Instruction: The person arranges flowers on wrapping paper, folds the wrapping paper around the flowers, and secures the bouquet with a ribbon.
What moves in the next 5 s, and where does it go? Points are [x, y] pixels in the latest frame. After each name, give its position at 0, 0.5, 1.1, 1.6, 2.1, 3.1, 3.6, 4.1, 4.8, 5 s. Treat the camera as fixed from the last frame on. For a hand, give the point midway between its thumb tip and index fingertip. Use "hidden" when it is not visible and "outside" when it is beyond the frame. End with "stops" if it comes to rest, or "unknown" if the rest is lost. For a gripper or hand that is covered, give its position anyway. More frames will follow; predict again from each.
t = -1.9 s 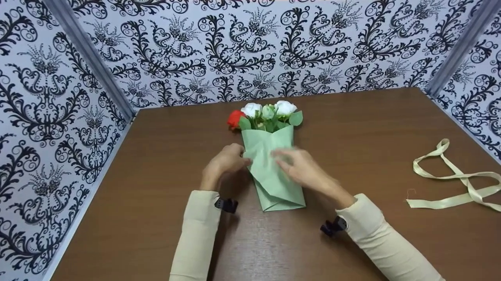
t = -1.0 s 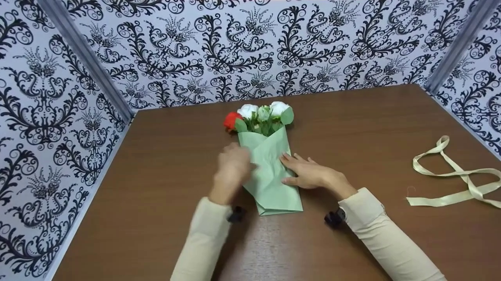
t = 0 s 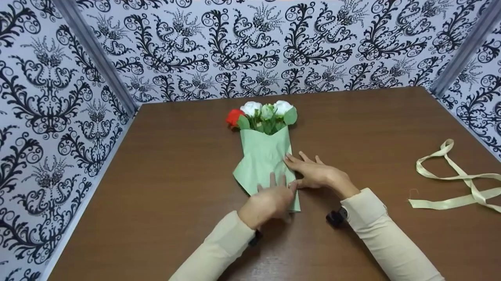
left hand: [295, 202] [299, 221] [298, 224] unknown
right hand: [287, 174] [287, 174] [287, 176] [282, 153] [282, 144] [283, 140] [283, 139] [284, 146] [288, 181] [287, 175]

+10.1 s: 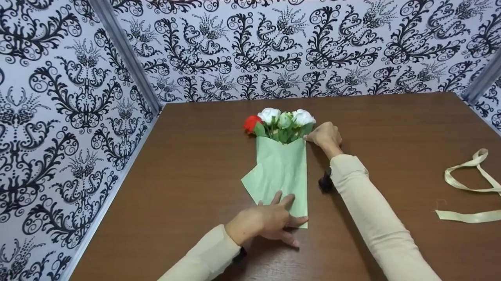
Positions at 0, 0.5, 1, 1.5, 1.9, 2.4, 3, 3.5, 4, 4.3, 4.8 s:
flower bouquet wrapped in green paper: [281, 163] [229, 144] [220, 141] stops
left hand: [307, 234] [255, 193] [250, 172] [238, 162] [222, 160] [218, 148] [221, 137] [232, 140] [228, 139] [219, 133] [224, 130]
right hand: [310, 140] [320, 145] [341, 144] [367, 142] [373, 146] [374, 149] [378, 151] [379, 152] [381, 153] [382, 153] [391, 149]

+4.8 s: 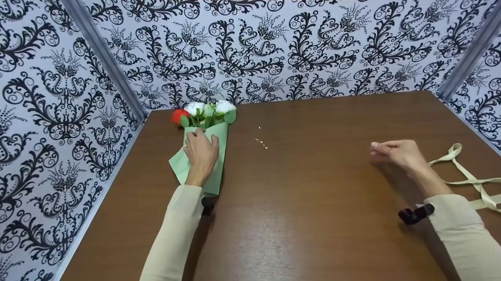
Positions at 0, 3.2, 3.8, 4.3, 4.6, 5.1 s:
pale yellow ribbon: [473, 181] [447, 173] [402, 166] [380, 167] [376, 163] [389, 163]
left hand: [210, 135] [357, 177] [293, 148] [254, 141] [254, 145] [257, 153]
right hand: [372, 148] [461, 179] [450, 166] [458, 160] [420, 153] [329, 150]

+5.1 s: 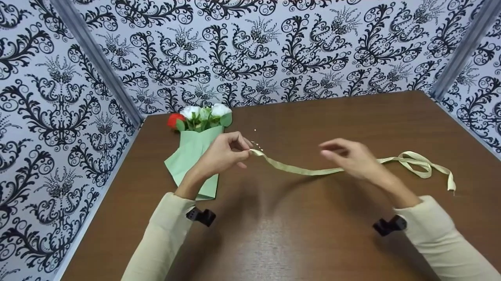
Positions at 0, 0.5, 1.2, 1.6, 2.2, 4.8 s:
pale yellow ribbon: [379, 162] [368, 164] [360, 164] [334, 184] [309, 174] [292, 195]
left hand: [251, 155] [258, 156] [243, 158] [215, 158] [162, 181] [139, 178]
right hand: [323, 151] [271, 165] [265, 177] [283, 174] [317, 179] unknown

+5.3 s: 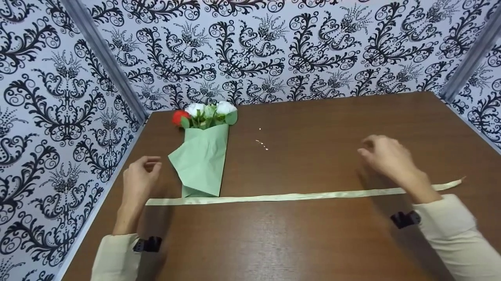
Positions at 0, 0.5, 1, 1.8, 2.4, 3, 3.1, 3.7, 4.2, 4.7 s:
flower bouquet wrapped in green paper: [205, 147] [205, 147] [205, 147] [205, 147] [203, 146] [207, 145] [208, 144] [210, 143] [210, 133] [216, 106]
left hand: [160, 163] [181, 158] [197, 158] [201, 167] [199, 169] [209, 171] [210, 170] [200, 162] [205, 156] [210, 147]
right hand: [362, 148] [301, 149] [254, 154] [229, 157] [224, 154] [216, 159] [217, 158] [221, 156] [222, 150] [229, 149]

